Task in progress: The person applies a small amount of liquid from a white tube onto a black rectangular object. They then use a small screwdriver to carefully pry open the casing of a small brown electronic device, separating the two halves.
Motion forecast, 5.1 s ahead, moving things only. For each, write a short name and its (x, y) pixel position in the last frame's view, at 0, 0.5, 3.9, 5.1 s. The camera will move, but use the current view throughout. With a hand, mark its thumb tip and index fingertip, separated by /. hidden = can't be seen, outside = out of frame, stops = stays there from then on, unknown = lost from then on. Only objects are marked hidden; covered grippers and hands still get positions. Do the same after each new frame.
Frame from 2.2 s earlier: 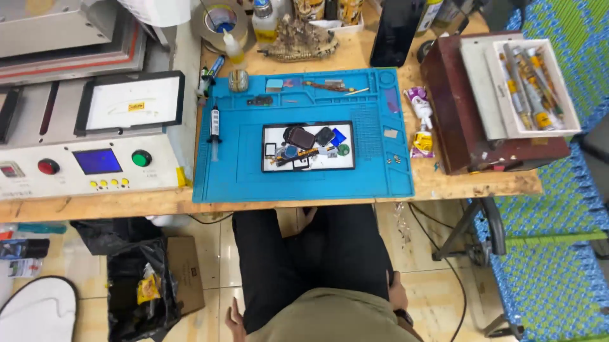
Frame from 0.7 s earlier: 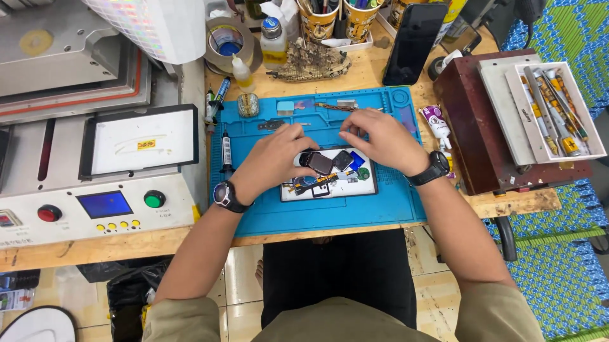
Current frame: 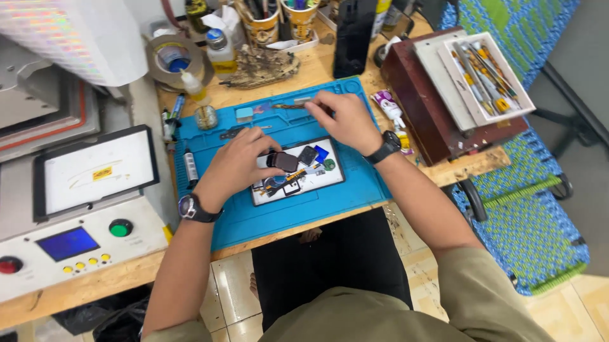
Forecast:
left hand: (280, 173)/(276, 153) (282, 182)/(272, 155) (257, 129)/(247, 141) (268, 142)/(264, 147)
right hand: (309, 104)/(313, 111) (298, 120)/(306, 121) (367, 19)/outside (386, 156)/(394, 151)

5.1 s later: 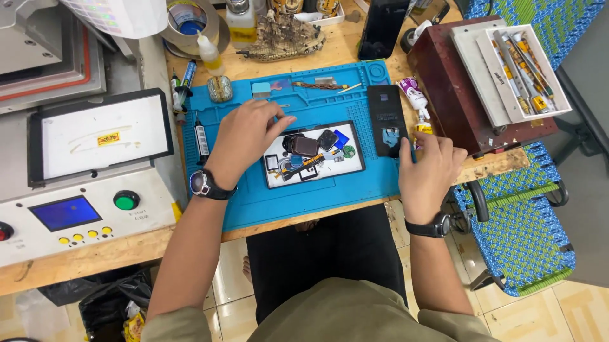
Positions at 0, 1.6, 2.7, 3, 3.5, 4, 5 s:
small white glue bottle: hidden hidden hidden (295, 106) (267, 86) (257, 83) (323, 143)
white pointed bottle cap: hidden hidden hidden (292, 82) (254, 65) (241, 61) hidden
black rectangular screen protector sheet: (387, 120) (371, 131) stops
left hand: (287, 115)/(281, 121) (278, 113)/(268, 119) (273, 99)/(264, 102) (301, 120)/(290, 87) (273, 90)/(273, 89) (268, 92)/(265, 90) (332, 148)/(325, 144)
right hand: (407, 142)/(416, 138) (295, 13)/(302, 8) outside (297, 96)/(302, 92) (315, 61)/(328, 9) (299, 69)/(310, 14) (297, 60)/(304, 25)

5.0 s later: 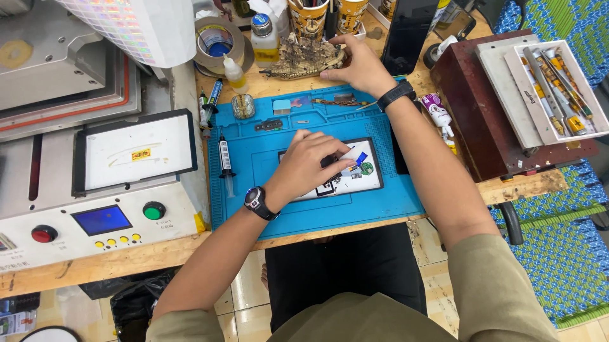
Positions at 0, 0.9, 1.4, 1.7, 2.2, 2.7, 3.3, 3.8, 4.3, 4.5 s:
small white glue bottle: (344, 158) (345, 155) (344, 154) (344, 154) (344, 153) (344, 152) (332, 129) (340, 142) (339, 159) (341, 163)
white pointed bottle cap: hidden (358, 143) (357, 141) (357, 141) (357, 141) (356, 139) (330, 113) (343, 124) (332, 143) (333, 139)
left hand: (354, 163)/(347, 159) (351, 160)/(344, 158) (350, 159)/(343, 156) (350, 159)/(343, 156) (349, 158)/(342, 156) (349, 157)/(342, 156) (336, 134)/(332, 129) (341, 148)/(333, 144) (331, 136)/(332, 131) (339, 142)/(342, 133)
right hand: (322, 75)/(330, 41) (321, 79)/(327, 49) (321, 81)/(327, 49) (321, 81)/(327, 50) (321, 80)/(327, 50) (322, 81)/(331, 43) (354, 100)/(347, 89) (342, 136)/(337, 129) (338, 153)/(327, 151) (337, 159)/(326, 156)

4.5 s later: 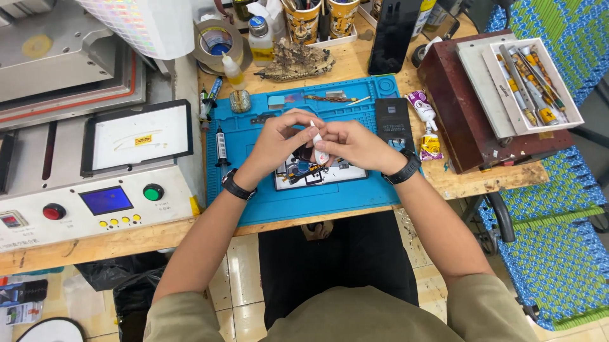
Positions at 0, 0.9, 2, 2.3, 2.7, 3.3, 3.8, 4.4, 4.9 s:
small white glue bottle: (320, 149) (330, 133) (455, 138) (466, 149) (493, 169) (541, 201) (553, 258) (559, 277) (479, 193)
white pointed bottle cap: (313, 126) (273, 94) hidden hidden hidden hidden hidden hidden hidden
black rectangular screen protector sheet: (394, 125) (394, 125) (394, 125) (416, 121) (416, 135) (509, 198) (489, 275) (488, 285) (428, 191)
left hand: (317, 129)/(321, 121) (279, 92)/(275, 93) (345, 128)/(346, 108) (415, 122)/(380, 96) (411, 124)/(376, 103) (440, 166)/(439, 172) (440, 279)/(441, 279) (435, 297)/(443, 297) (377, 174)/(377, 177)
right hand: (317, 145)/(308, 143) (327, 137)/(327, 129) (454, 138)/(471, 130) (465, 152)/(473, 143) (493, 171)/(478, 161) (546, 207)/(507, 209) (476, 278)/(524, 271) (474, 295)/(532, 288) (435, 202)/(465, 200)

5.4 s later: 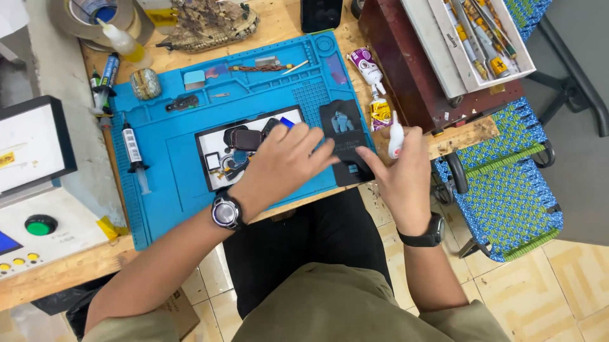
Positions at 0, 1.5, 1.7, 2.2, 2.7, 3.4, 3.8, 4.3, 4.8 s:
small white glue bottle: (396, 138) (353, 110) (354, 111) (353, 111) (353, 111) (347, 119) (349, 119) (374, 114) (328, 155)
white pointed bottle cap: hidden hidden hidden hidden hidden hidden hidden (267, 103) (289, 128)
black rectangular screen protector sheet: (347, 142) (335, 126) (335, 127) (334, 127) (334, 127) (334, 125) (336, 127) stops
left hand: (332, 153)/(325, 144) (328, 163)/(314, 167) (329, 164)/(314, 169) (331, 164)/(313, 169) (331, 163)/(314, 166) (331, 163)/(316, 166) (331, 163)/(321, 164) (272, 109)/(287, 94) (285, 114)/(293, 93)
right hand: (364, 146)/(391, 139) (365, 107)/(368, 89) (363, 107)/(365, 92) (363, 107)/(364, 93) (362, 107)/(365, 93) (353, 115)/(354, 102) (354, 115)/(354, 102) (380, 117)/(390, 113) (329, 165)/(332, 145)

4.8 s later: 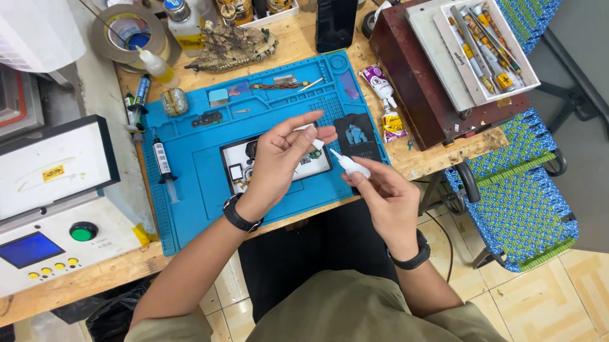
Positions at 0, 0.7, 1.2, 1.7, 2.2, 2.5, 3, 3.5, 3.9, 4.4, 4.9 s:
small white glue bottle: (352, 166) (347, 172) (328, 184) (338, 166) (310, 143) (287, 126) outside hidden hidden hidden hidden
white pointed bottle cap: (317, 143) (329, 161) (324, 154) (320, 147) (289, 82) (274, 50) (254, 7) hidden hidden hidden hidden
left hand: (314, 130)/(320, 111) (338, 159)/(335, 157) (332, 165)/(323, 177) (326, 163)/(320, 153) (314, 149)/(312, 133) (294, 134)/(289, 121) (190, 90)/(188, 82) (197, 91)/(193, 83) (218, 90)/(212, 98) (244, 154)/(231, 144) (302, 201)/(292, 204)
right hand: (353, 175)/(355, 157) (346, 177)/(346, 165) (335, 192)/(331, 184) (337, 169)/(341, 153) (308, 141)/(309, 129) (293, 115)/(296, 113) outside/(275, 0) outside/(272, 8) (272, 130)/(273, 144) outside (518, 26)/(523, 25)

